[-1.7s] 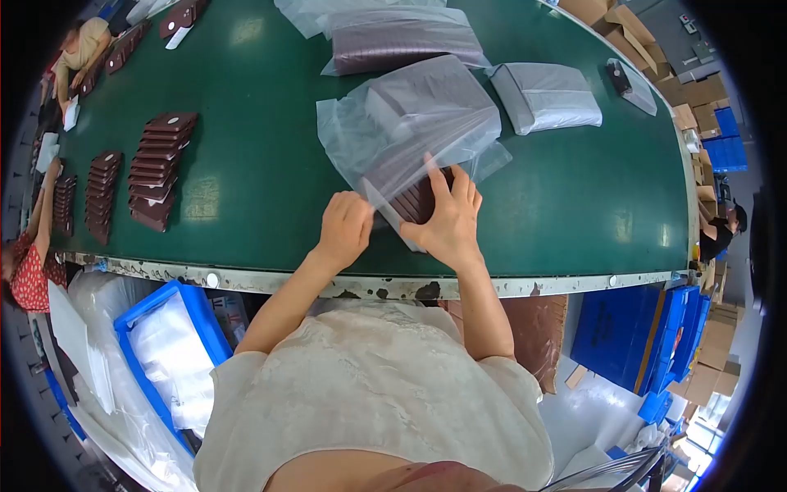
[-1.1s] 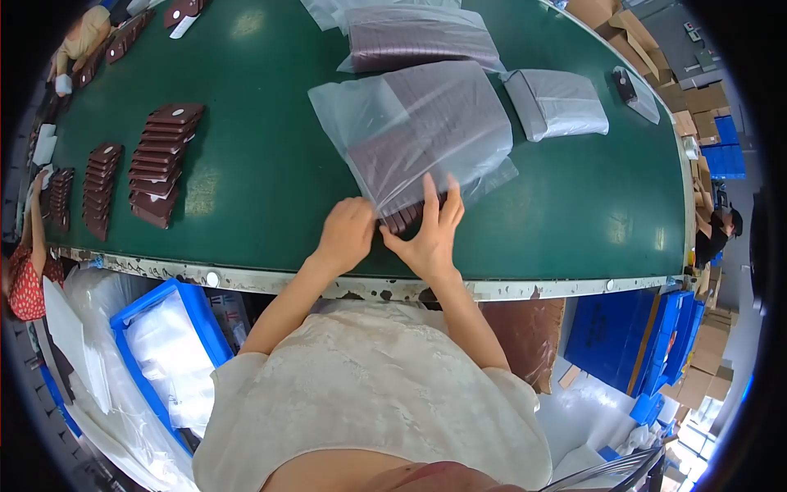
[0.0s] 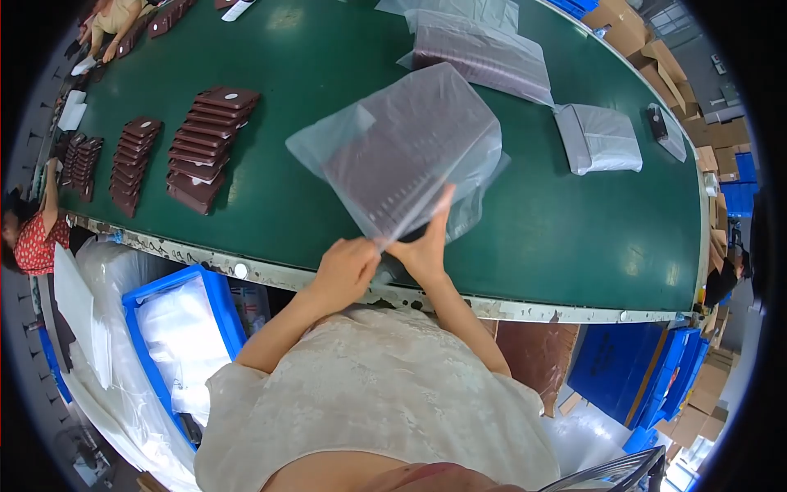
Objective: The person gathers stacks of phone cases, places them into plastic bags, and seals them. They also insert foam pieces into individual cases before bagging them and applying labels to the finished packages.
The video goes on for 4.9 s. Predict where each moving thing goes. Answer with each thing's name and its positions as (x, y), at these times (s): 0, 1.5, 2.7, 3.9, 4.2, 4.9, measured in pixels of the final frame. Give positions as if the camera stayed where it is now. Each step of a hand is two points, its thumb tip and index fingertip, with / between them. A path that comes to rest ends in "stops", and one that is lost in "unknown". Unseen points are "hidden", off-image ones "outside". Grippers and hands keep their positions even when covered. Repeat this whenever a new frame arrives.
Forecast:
translucent plastic bag of phone cases: (400, 154) (378, 153) (313, 113) (333, 149) (332, 141) (330, 129)
small stack of brown phone cases: (384, 203) (338, 170) hidden hidden hidden hidden
thin adhesive backing strip: hidden hidden hidden (374, 233) (405, 265) hidden
left hand: (369, 249)/(365, 251) (321, 238)/(315, 239) (191, 114)/(215, 100) (319, 180)/(348, 163) (307, 191)/(339, 178) (263, 215)/(259, 208)
right hand: (375, 237)/(451, 184) (333, 219)/(328, 203) (482, 80)/(470, 73) (385, 233)/(385, 225) (475, 298)/(489, 294) (440, 183)/(428, 166)

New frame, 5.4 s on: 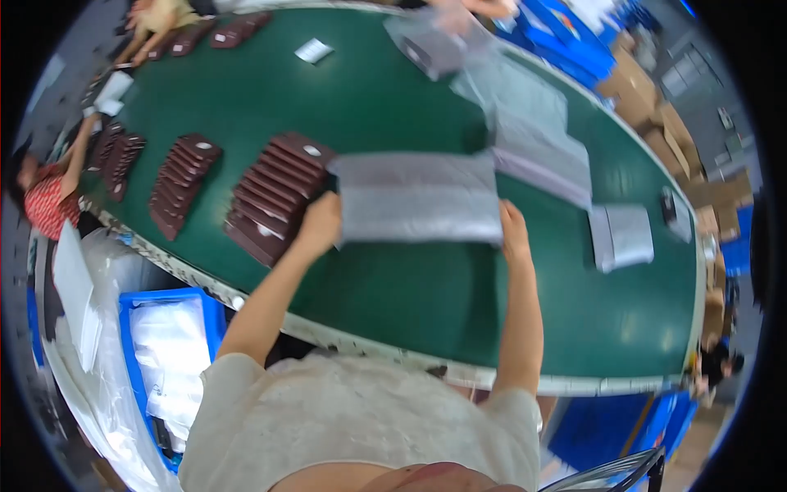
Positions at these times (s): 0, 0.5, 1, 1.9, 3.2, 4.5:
translucent plastic bag of phone cases: (418, 199) (417, 204) (434, 213) stops
white label sheet: (314, 50) (314, 50) (330, 82) (364, 231) (277, 121) (277, 121)
stack of brown phone cases: (277, 197) (277, 197) (277, 197) (277, 197) (267, 220) (268, 230)
left hand: (340, 201)/(339, 209) (325, 92)/(321, 83) (319, 80)/(315, 74) (361, 218)/(371, 211) (248, 266)/(259, 259) (266, 229)/(252, 223)
right hand: (497, 202)/(489, 209) (497, 224)/(495, 222) (523, 216)/(522, 219) (392, 231)/(384, 226) (304, 184)/(316, 170) (280, 226)/(298, 204)

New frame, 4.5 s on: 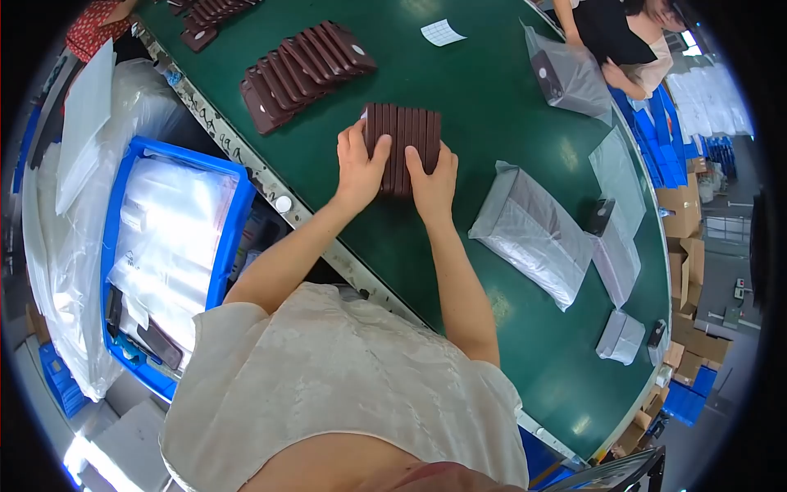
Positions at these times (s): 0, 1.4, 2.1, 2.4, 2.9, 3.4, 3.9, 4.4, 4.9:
stack of brown phone cases: (402, 148) (421, 149) (441, 179) (471, 264) (433, 157) (430, 122) (437, 143) (465, 158) (477, 167)
stack of brown phone cases: (305, 74) (305, 74) (305, 74) (305, 74) (305, 74) (305, 74) (305, 74) (305, 74) (314, 91)
translucent plastic bag: hidden (138, 228) (125, 214) (354, 164) (456, 164) (433, 150) (408, 173) (423, 178) (416, 177)
left hand: (386, 140)/(363, 119) (196, 213)/(188, 208) (162, 129)/(178, 142) (395, 61)/(407, 90) (479, 215)/(477, 195) (349, 208)/(353, 202) (306, 240)/(307, 243) (415, 176)/(418, 145) (267, 118)/(268, 113)
right hand: (409, 149)/(435, 138) (396, 183)/(413, 122) (431, 214)/(447, 142) (514, 361)/(493, 264) (423, 217)/(469, 166) (430, 136)/(471, 91) (421, 171)/(470, 130) (431, 228)/(454, 201) (334, 82)/(370, 55)

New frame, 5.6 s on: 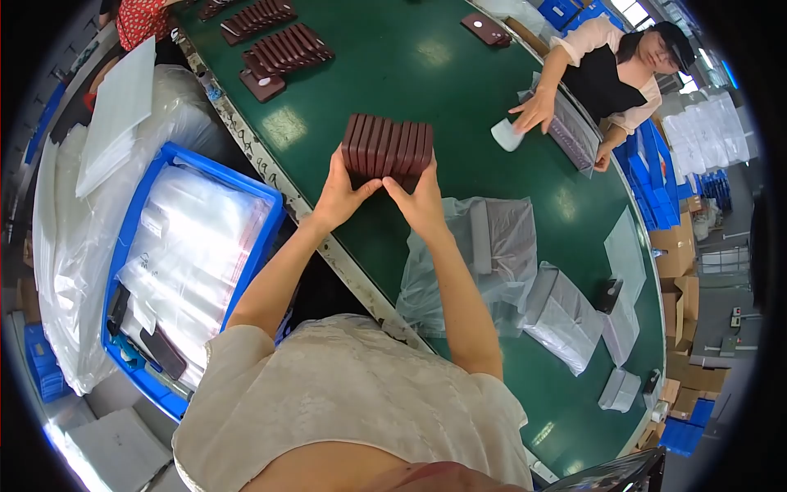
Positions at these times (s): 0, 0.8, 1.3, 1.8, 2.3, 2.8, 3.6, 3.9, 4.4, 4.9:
stack of brown phone cases: (502, 236) (502, 236) (502, 236) (502, 236) (502, 236) (502, 236) (502, 236) (502, 236) (470, 172) (490, 175)
stack of brown phone cases: (387, 148) (387, 158) (382, 169) (509, 267) (484, 349) (471, 259) (477, 239) (421, 197) (408, 170) (435, 174)
translucent plastic bag: (470, 261) (470, 261) (470, 261) (470, 261) (502, 272) (503, 272) (497, 257) (445, 220) (429, 191) (446, 191)
left hand: (382, 176)/(352, 134) (358, 191)/(351, 155) (359, 206)/(356, 180) (452, 305)/(450, 282) (466, 306)/(456, 304) (480, 335)/(472, 332) (433, 241)/(428, 252) (365, 181)/(360, 195) (384, 164)/(379, 145) (398, 177)/(397, 145)
right hand: (387, 173)/(429, 134) (397, 186)/(416, 166) (366, 194)/(409, 155) (546, 311)/(544, 242) (504, 378)/(515, 323) (457, 285)/(504, 253) (469, 261)/(503, 241) (400, 207)/(424, 178) (415, 190)/(439, 161) (400, 234)/(409, 189)

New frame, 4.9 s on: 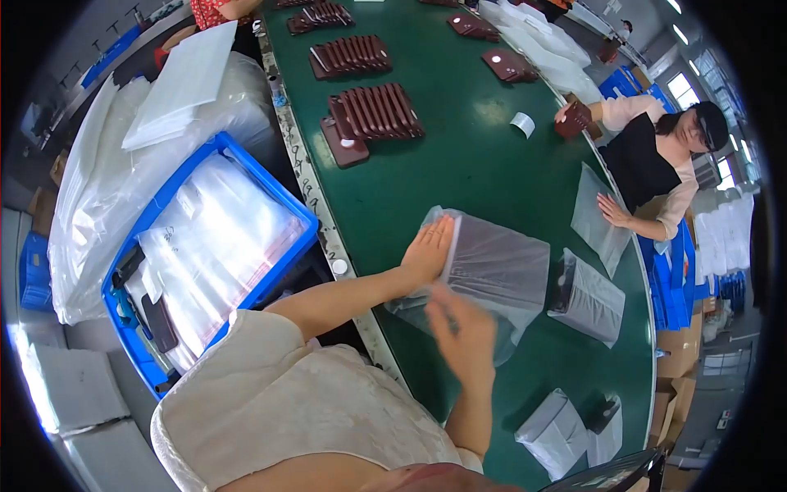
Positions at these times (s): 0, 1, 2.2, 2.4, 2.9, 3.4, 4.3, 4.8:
stack of brown phone cases: (473, 256) (478, 257) (483, 271) stops
translucent plastic bag: (480, 277) (485, 290) (491, 297) (491, 297) (491, 297) (491, 297) (489, 302) (486, 305)
small stack of brown phone cases: (393, 111) (402, 112) (401, 215) (398, 214) (399, 219) (502, 377) (450, 343) (443, 341)
left hand: (438, 252)/(448, 220) (420, 112)/(399, 100) (394, 174)/(399, 180) (393, 176)/(400, 188) (385, 171)/(398, 192) (457, 315)/(459, 307) (443, 324)/(431, 324) (425, 320)/(429, 317)
right hand: (425, 318)/(448, 276) (449, 278)/(466, 242) (399, 234)/(425, 204) (402, 235)/(427, 205) (400, 243)/(423, 216) (482, 394)/(514, 391) (442, 348)/(472, 348) (424, 354)/(455, 357)

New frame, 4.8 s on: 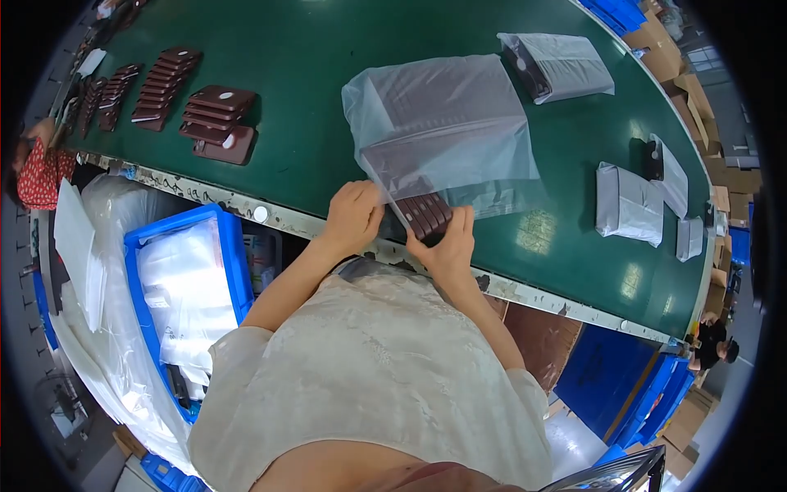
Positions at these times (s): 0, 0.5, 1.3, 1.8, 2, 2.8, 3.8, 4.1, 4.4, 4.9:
translucent plastic bag: (443, 133) (448, 143) (430, 132) (446, 140) (445, 148) (447, 136) (418, 123) (415, 131) (411, 125) (410, 126)
small stack of brown phone cases: (418, 203) (419, 197) (397, 178) (401, 175) (398, 177) (407, 154) (367, 130) hidden hidden hidden
left hand: (378, 202)/(377, 196) (395, 215)/(391, 215) (326, 87)/(331, 69) (360, 103)/(375, 94) (362, 104)/(379, 96) (389, 198)/(379, 196) (332, 176)/(324, 176) (342, 120)/(342, 102) (400, 125)/(430, 109) (396, 151)/(426, 143)
right hand: (409, 232)/(442, 210) (409, 228)/(444, 210) (386, 207)/(417, 175) (392, 205)/(420, 187) (382, 205)/(411, 189) (392, 183)/(412, 186) (352, 143)/(358, 146) (398, 147)/(401, 143) (449, 165)/(448, 159) (460, 213)/(465, 207)

